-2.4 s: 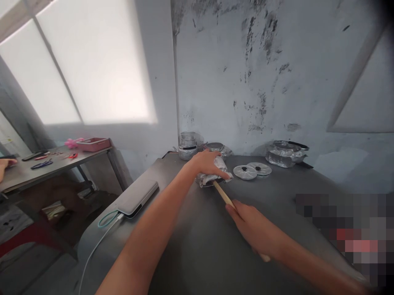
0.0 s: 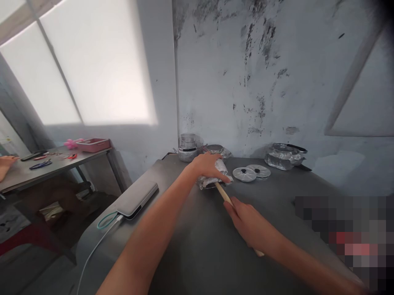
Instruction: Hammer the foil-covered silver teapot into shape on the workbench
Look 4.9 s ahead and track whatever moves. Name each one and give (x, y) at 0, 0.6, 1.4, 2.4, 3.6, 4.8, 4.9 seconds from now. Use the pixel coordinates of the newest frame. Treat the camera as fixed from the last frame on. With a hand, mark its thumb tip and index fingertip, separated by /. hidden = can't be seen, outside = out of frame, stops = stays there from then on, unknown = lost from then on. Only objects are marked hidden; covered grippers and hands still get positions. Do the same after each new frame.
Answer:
right hand: (227, 203)/(229, 219) (227, 204)/(220, 196) (230, 207)/(218, 196) (229, 206)/(233, 220) (233, 209)/(235, 221) stops

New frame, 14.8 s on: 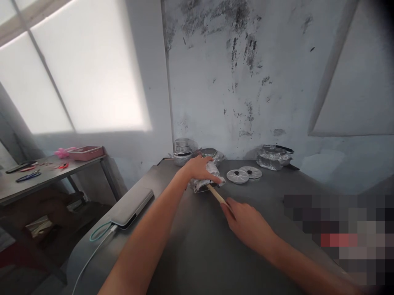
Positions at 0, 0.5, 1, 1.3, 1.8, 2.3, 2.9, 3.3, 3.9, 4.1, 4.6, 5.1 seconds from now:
foil-covered silver teapot: (207, 177) (207, 177) (207, 177) (205, 175) (201, 179) (197, 183) (210, 189) (212, 190) (213, 189) (213, 189) (213, 189) (210, 189)
wooden-handled hammer: (223, 203) (223, 202) (223, 205) (226, 198) (232, 179) (241, 172) (242, 186) stops
right hand: (224, 205)/(228, 216) (223, 204)/(226, 214) (223, 204)/(227, 213) (227, 200)/(232, 211) (235, 190)/(241, 192) (241, 182)/(245, 186) (233, 194)/(243, 200) (234, 193)/(246, 198) (234, 195)/(246, 199) (234, 194)/(245, 198) (233, 195)/(245, 199) (233, 194)/(239, 197)

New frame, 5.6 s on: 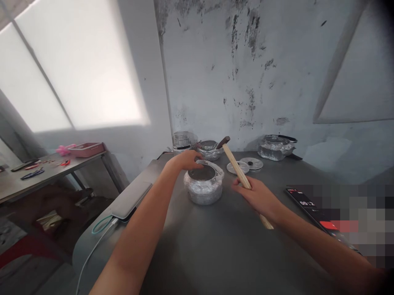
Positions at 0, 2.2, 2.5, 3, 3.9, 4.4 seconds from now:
wooden-handled hammer: (243, 178) (237, 186) (237, 185) (239, 187) (237, 184) (237, 174)
left hand: (205, 168)/(203, 161) (211, 162)/(203, 161) (211, 167)/(200, 162) (210, 168)/(199, 162) (209, 166)/(199, 162) (191, 165)/(197, 162)
right hand: (232, 186)/(235, 187) (240, 189)/(260, 197) (241, 188)/(262, 196) (242, 189)/(262, 196) (240, 186)/(257, 194) (240, 177)/(259, 191)

